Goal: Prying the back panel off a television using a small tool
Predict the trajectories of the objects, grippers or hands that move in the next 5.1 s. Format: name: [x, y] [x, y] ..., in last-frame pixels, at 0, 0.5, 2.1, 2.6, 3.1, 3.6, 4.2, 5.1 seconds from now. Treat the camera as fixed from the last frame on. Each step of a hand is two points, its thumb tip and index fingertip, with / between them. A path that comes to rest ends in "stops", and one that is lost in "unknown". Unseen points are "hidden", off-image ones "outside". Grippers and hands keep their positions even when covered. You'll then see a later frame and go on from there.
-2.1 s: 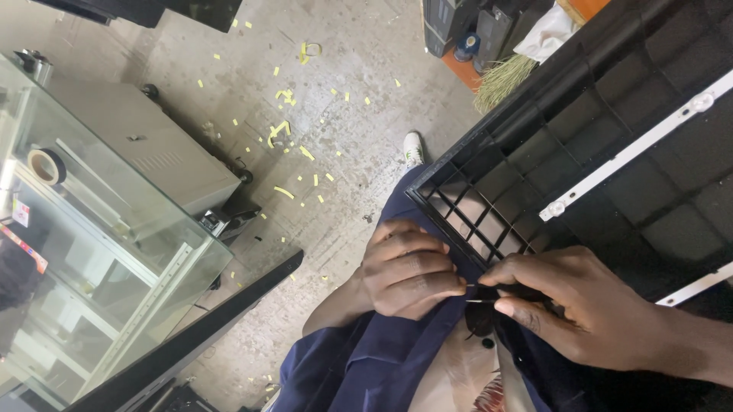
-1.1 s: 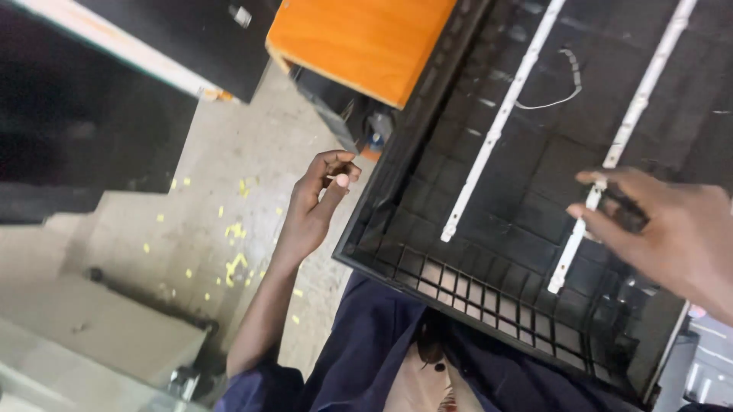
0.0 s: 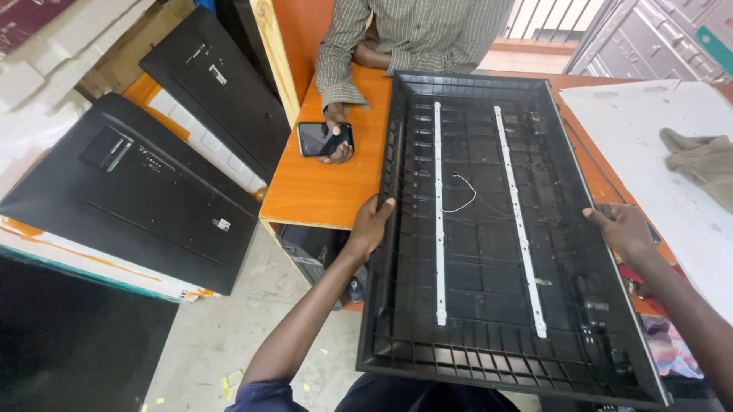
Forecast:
black TV back panel with LED strips: [481, 217] [530, 195] [464, 216] [464, 221] [451, 231] [442, 236] [439, 256] [441, 272]
black tweezers: hidden [650, 170] hidden hidden [655, 339] [547, 261] [548, 269] [531, 285]
left hand: [392, 197]/[380, 212] [434, 214]/[422, 204] [472, 319]/[475, 314] [479, 301]/[479, 300] [500, 286]/[505, 286] [483, 273]/[488, 275] [457, 286]/[461, 288] [409, 265]/[406, 258]
right hand: [584, 210]/[621, 223] [624, 169]/[641, 170] unknown

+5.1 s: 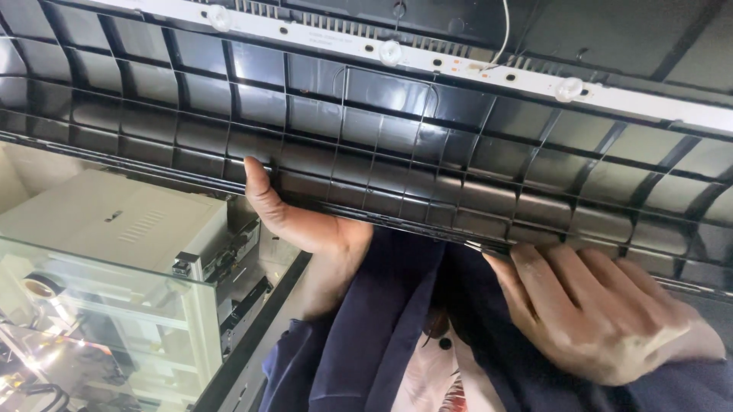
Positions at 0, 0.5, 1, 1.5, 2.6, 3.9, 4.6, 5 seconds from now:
black tweezers: [502, 251] [502, 251] [517, 254] [502, 249] [512, 247] [499, 247] [499, 250] [490, 240]
left hand: [250, 163]/[265, 123] [253, 165]/[268, 129] [238, 167]/[250, 128] [247, 170]/[254, 128] [246, 163]/[254, 125] [251, 169]/[254, 133] [254, 169]/[264, 134] [257, 170]/[270, 134]
right hand: [487, 242]/[525, 250] [485, 237]/[519, 247] [505, 242]/[550, 253] [489, 233]/[537, 264] [491, 243]/[533, 246] [483, 245]/[525, 252] [487, 235]/[529, 256] [479, 234]/[523, 254]

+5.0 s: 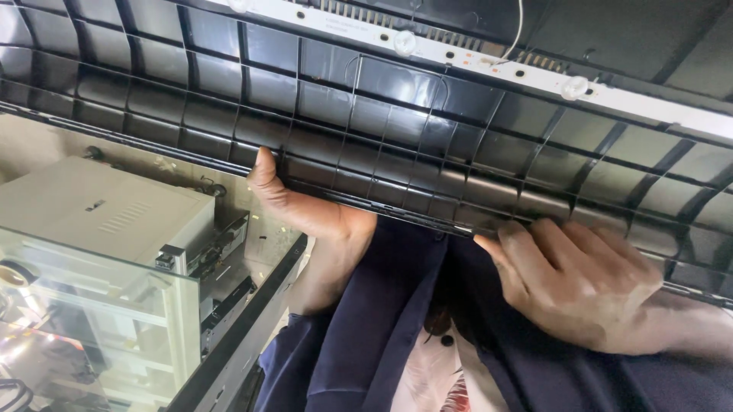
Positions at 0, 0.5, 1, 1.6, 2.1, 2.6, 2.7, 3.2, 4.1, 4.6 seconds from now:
black tweezers: [489, 233] [480, 253] [454, 254] [484, 325] [500, 243] [484, 239] [479, 238] [492, 232] [485, 244] [480, 239]
right hand: [479, 227]/[521, 249] [485, 238]/[479, 231] [481, 229]/[495, 255] [483, 296]/[498, 302] [486, 241]/[522, 247] [469, 232]/[523, 268] [465, 235]/[518, 268] [474, 222]/[523, 254] [473, 232]/[513, 267] [465, 232]/[508, 258]

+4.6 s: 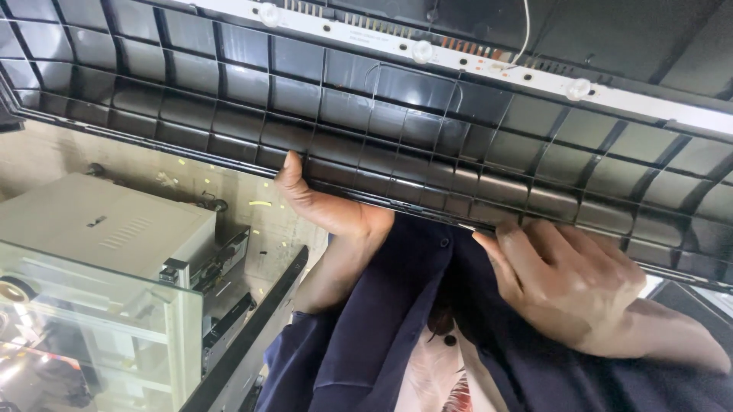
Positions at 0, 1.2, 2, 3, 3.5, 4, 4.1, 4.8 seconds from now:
black tweezers: [488, 231] [477, 230] [472, 228] [482, 232] [474, 230] stops
right hand: [473, 225]/[515, 249] [463, 226]/[513, 256] [460, 220]/[511, 258] [471, 219]/[525, 257] [461, 226]/[514, 263] [463, 223]/[509, 258] [462, 224]/[508, 259] [461, 214]/[511, 253]

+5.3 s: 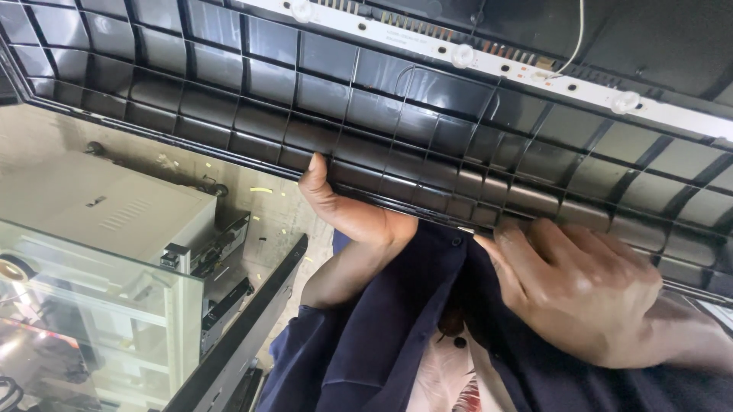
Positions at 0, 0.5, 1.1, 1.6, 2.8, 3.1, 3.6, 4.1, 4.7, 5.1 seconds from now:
black TV back panel with LED strips: [424, 109] [424, 108] [422, 111] [426, 108] [427, 106] [426, 106] [426, 106] [428, 105] [431, 100] [437, 101]
black tweezers: [488, 235] [493, 236] [485, 231] [494, 233] [499, 227] [496, 228] [490, 228] [491, 225] [511, 228] [539, 237]
left hand: [317, 157]/[325, 123] [315, 156]/[323, 124] [317, 157]/[327, 122] [317, 156]/[323, 124] [316, 153]/[326, 123] [318, 152]/[327, 123] [317, 152]/[328, 120] [316, 152]/[326, 120] [311, 154]/[331, 128] [457, 249]/[436, 248]
right hand: [476, 226]/[524, 263] [491, 217]/[525, 261] [478, 221]/[522, 258] [485, 225]/[527, 257] [483, 218]/[519, 235] [478, 216]/[523, 243] [474, 223]/[519, 242] [482, 222]/[525, 241] [474, 247]/[515, 219] [504, 237]/[539, 225]

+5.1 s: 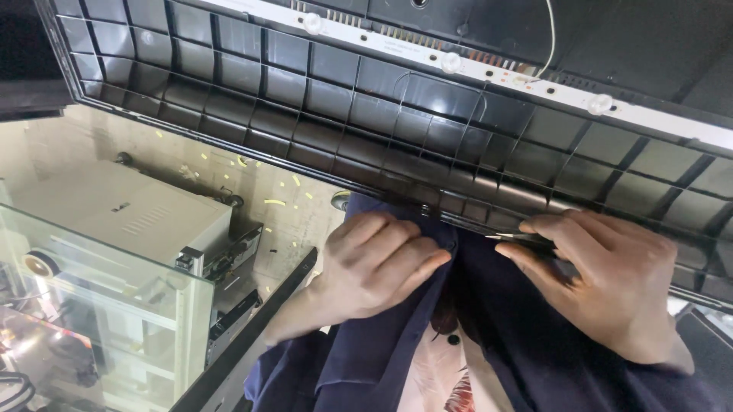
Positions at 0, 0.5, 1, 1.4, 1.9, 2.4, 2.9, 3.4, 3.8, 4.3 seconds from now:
black TV back panel with LED strips: [433, 114] [453, 115] [449, 115] [455, 112] [434, 109] [432, 117] stops
black tweezers: [529, 241] [529, 243] [533, 243] [535, 241] [485, 223] [473, 226] [466, 223] stops
left hand: [449, 248]/[430, 248] [445, 219]/[448, 224] [435, 214]/[445, 220] [423, 232]/[402, 231] [408, 235]/[405, 227] [393, 210]/[413, 225] [393, 210]/[412, 225] [395, 211]/[414, 224] [397, 211]/[412, 229] [396, 208]/[417, 225]
right hand: [496, 241]/[529, 231] [500, 245]/[532, 236] [503, 244]/[532, 236] [506, 242]/[534, 232] [484, 226]/[492, 220] [460, 223]/[488, 229] [457, 219]/[496, 239] [459, 220]/[496, 241] [464, 219]/[499, 237] [460, 221]/[500, 234]

